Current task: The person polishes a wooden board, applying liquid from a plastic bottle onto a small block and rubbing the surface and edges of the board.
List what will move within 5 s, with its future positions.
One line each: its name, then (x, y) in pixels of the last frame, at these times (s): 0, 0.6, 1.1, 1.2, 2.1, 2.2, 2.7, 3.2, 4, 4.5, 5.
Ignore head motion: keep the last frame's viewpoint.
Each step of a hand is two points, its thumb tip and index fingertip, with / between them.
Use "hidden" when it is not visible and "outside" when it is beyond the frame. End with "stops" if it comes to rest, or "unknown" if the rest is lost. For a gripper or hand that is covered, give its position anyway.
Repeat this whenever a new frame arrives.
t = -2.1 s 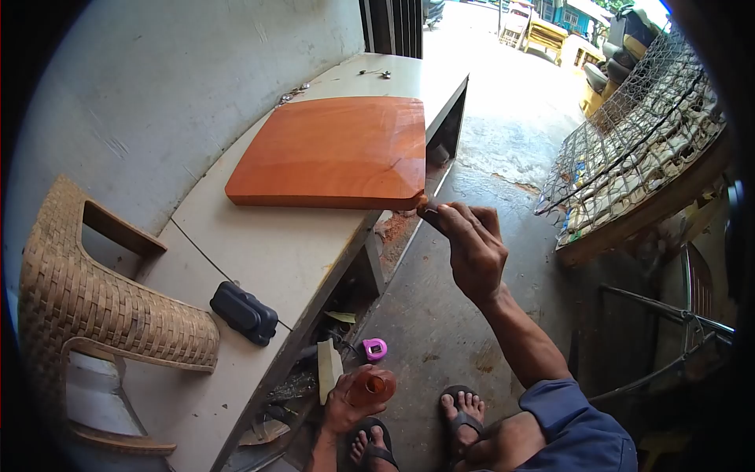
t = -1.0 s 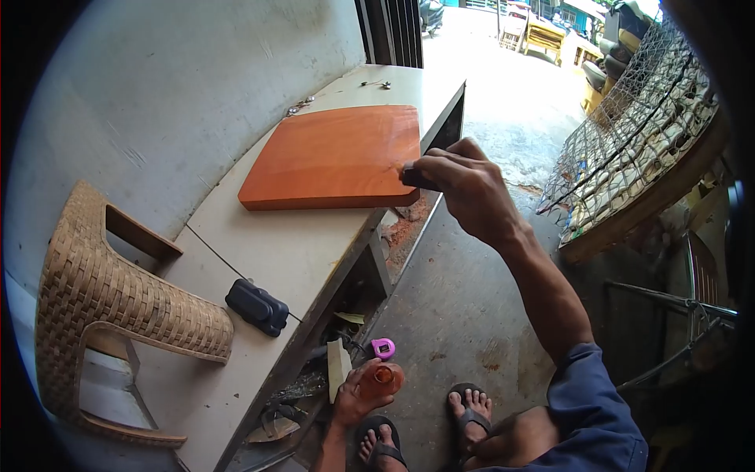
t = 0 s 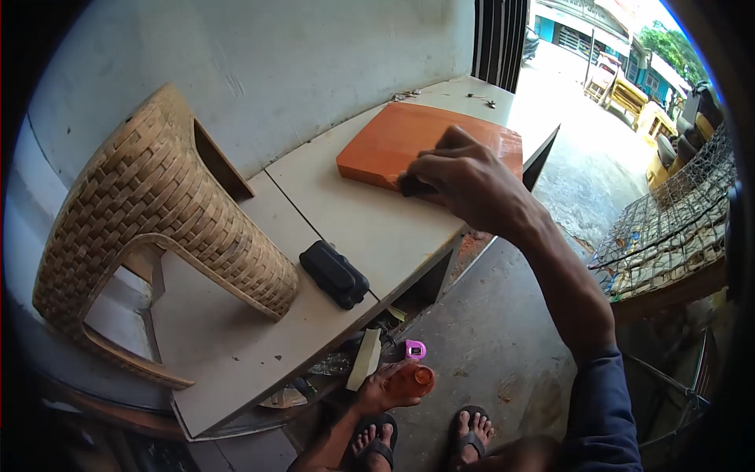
plastic bottle of orange liquid: (408, 382) (411, 377) (423, 378) (426, 379) (416, 378) (417, 380) (419, 378) (413, 382) (411, 376) (405, 374) (404, 377)
small dark applicator block: (413, 185) (341, 158) (417, 179) (460, 194) (503, 223) (497, 165) (504, 174) (512, 148) (527, 162) (514, 141) (541, 143)
left hand: (417, 401)/(413, 362) (420, 400)/(417, 356) (431, 400)/(427, 358) (433, 401)/(430, 358) (424, 399)/(422, 357) (424, 403)/(420, 361) (424, 400)/(421, 360) (417, 402)/(418, 362) (414, 398)/(412, 358) (412, 395)/(410, 356) (408, 398)/(405, 358)
right hand: (422, 187)/(418, 180) (353, 155)/(332, 159) (422, 171)/(408, 181) (467, 189)/(454, 198) (519, 220)/(500, 206) (513, 167)/(498, 147) (517, 175)/(499, 170) (524, 145)/(507, 138) (542, 158)/(524, 156) (527, 135)/(513, 128) (555, 149)/(544, 147)

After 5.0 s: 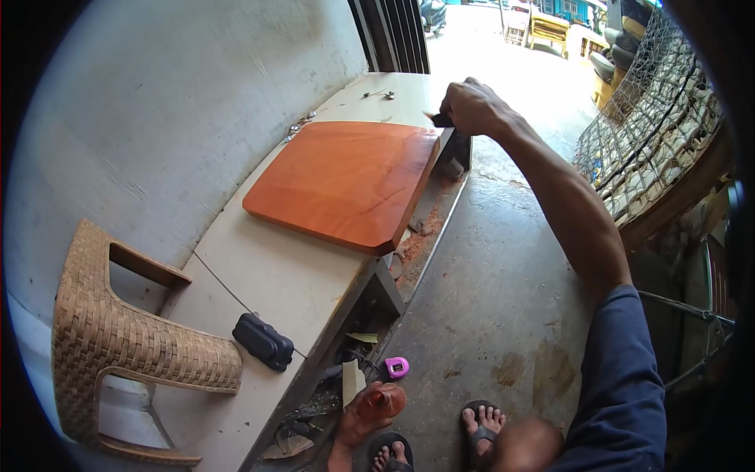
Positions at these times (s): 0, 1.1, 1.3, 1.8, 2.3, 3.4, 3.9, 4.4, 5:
plastic bottle of orange liquid: (381, 404) (393, 382) (390, 393) (354, 416) (351, 417) (370, 390) stops
small dark applicator block: (441, 120) (442, 346) (441, 359) (444, 378) (443, 377) (411, 229) (387, 250) (437, 187) (402, 231)
left hand: (391, 423)/(378, 385) (411, 396)/(383, 364) (414, 401)/(386, 365) (409, 416)/(389, 381) (411, 413)/(391, 383) (383, 399)/(351, 378) (394, 398)/(364, 373) stops
right hand: (459, 121)/(447, 122) (456, 348)/(447, 331) (454, 361)/(444, 345) (451, 375)/(440, 366) (450, 375)/(440, 364) (420, 240)/(418, 220) (398, 266)/(396, 241) (443, 196)/(444, 180) (424, 219)/(420, 204)

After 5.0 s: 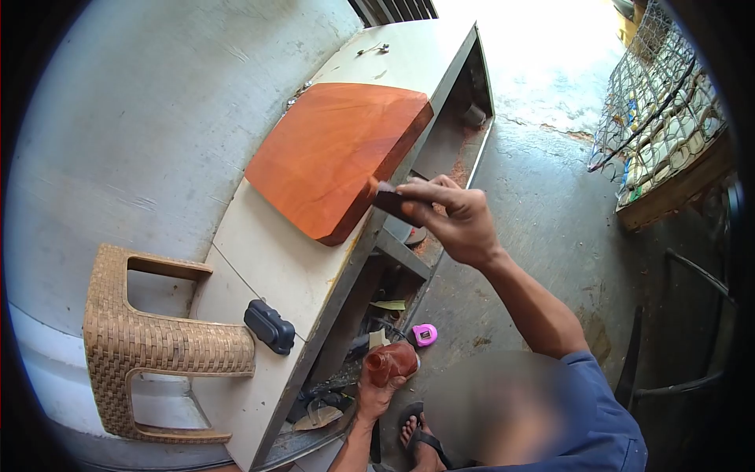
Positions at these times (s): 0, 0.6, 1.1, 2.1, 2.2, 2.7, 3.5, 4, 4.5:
small dark applicator block: (392, 202) (430, 129) (397, 187) (347, 102) (330, 124) (347, 152) (321, 193) (297, 123) (381, 143)
right hand: (416, 185)/(410, 167) (439, 137)/(436, 121) (414, 188)/(402, 173) (361, 84)/(349, 75) (340, 114)/(330, 109) (357, 132)/(342, 142) (331, 168)/(322, 182) (307, 106)/(292, 113) (393, 125)/(373, 137)

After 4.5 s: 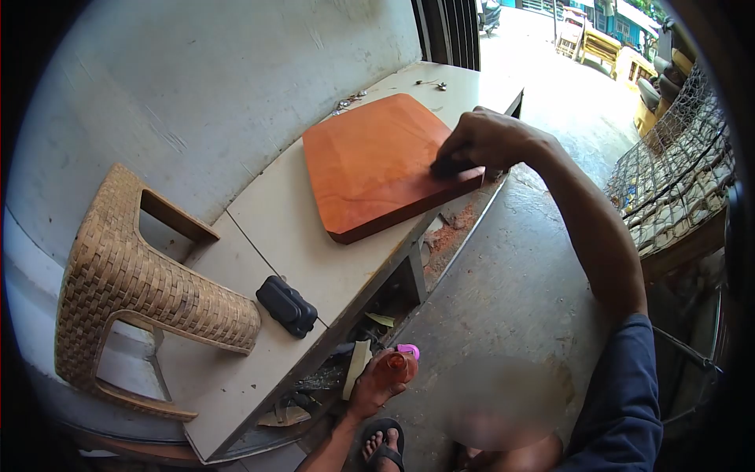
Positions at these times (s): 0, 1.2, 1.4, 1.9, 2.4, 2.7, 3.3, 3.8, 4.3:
plastic bottle of orange liquid: (393, 371) (393, 372) (386, 362) (330, 303) (162, 238) (184, 183) (206, 178) (210, 176) (212, 175)
small dark applicator block: (446, 168) (422, 143) (435, 109) (383, 204) (439, 120) (440, 122) (387, 142) (350, 179) (319, 204)
left hand: (406, 387)/(391, 351) (404, 390)/(393, 353) (396, 384)/(385, 343) (322, 349)/(330, 276) (98, 249)/(141, 220) (165, 164)/(173, 153) (177, 164)/(180, 161) (181, 162)/(181, 161) (181, 164)/(188, 159)
right hand: (461, 156)/(440, 160) (433, 135)/(416, 132) (442, 104)/(431, 101) (412, 207)/(383, 196) (447, 119)/(437, 112) (452, 124)/(438, 118) (396, 145)/(384, 139) (362, 183)/(347, 174) (332, 205)/(319, 202)

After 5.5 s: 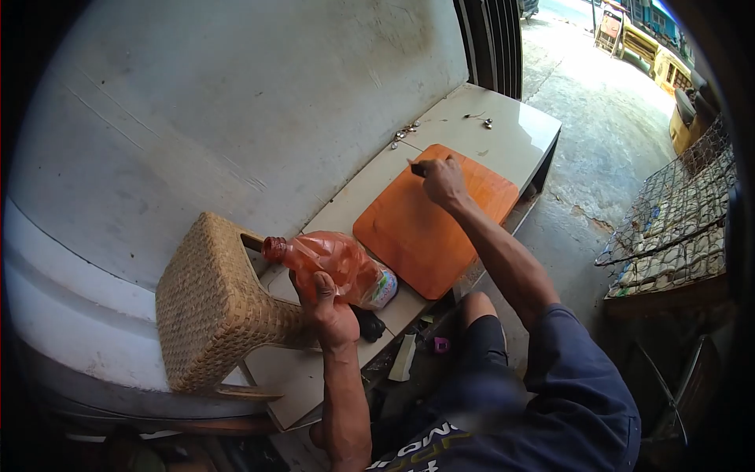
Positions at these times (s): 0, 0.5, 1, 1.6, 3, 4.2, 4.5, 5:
plastic bottle of orange liquid: (334, 268) (335, 267) (334, 266) (334, 271) (413, 251) (381, 250) (360, 268) (354, 265)
small dark applicator block: (419, 169) (389, 200) (392, 203) (433, 171) (557, 245) (479, 193) (520, 198) (429, 291)
left hand: (315, 275)/(296, 246) (321, 273)/(298, 246) (323, 274)/(293, 244) (318, 281)/(296, 249) (474, 263)/(489, 211) (397, 236)/(351, 202) (355, 254)/(320, 225) (336, 252)/(310, 225)
right hand: (426, 174)/(420, 168) (391, 202)/(385, 199) (399, 202)/(391, 198) (440, 172)/(430, 169) (565, 258)/(563, 229) (493, 195)/(477, 180) (528, 202)/(524, 189) (448, 299)/(431, 285)

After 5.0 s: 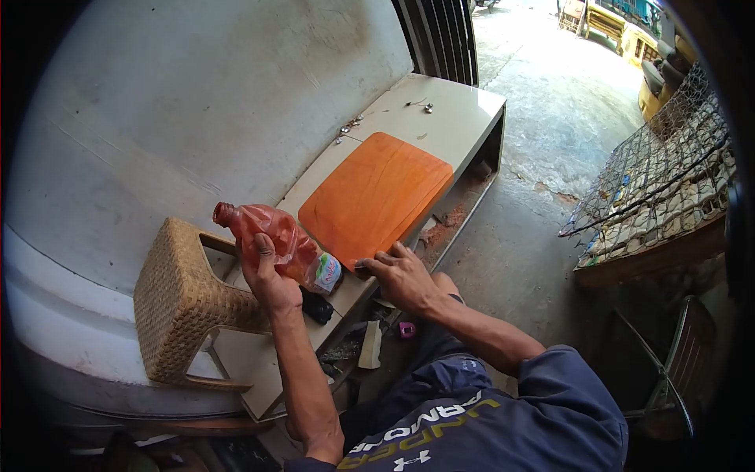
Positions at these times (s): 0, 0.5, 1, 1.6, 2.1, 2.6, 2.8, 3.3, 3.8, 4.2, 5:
plastic bottle of orange liquid: (281, 245) (274, 247) (271, 247) (275, 245) (282, 240) (282, 240) (283, 237) (281, 239) (274, 243) (269, 248) (260, 252)
small dark applicator block: (365, 269) (367, 253) (404, 200) (446, 203) (438, 210) (463, 185) (396, 269) (464, 173) (427, 188) (359, 265) (364, 225)
left hand: (260, 232)/(244, 215) (256, 239)/(245, 219) (252, 240)/(240, 220) (251, 242)/(239, 220) (252, 234)/(240, 213) (253, 236)/(240, 215) (253, 231)/(243, 212) (255, 232)/(244, 213) (251, 240)/(241, 216) (244, 247)/(240, 221) (240, 251)/(243, 223)
right hand: (384, 276)/(365, 263) (387, 261)/(367, 248) (413, 202)/(401, 190) (450, 206)/(450, 192) (445, 214)/(446, 202) (470, 185)/(472, 180) (407, 276)/(407, 263) (471, 172)/(473, 166) (435, 192)/(427, 182) (377, 273)/(360, 257) (373, 225)/(369, 215)

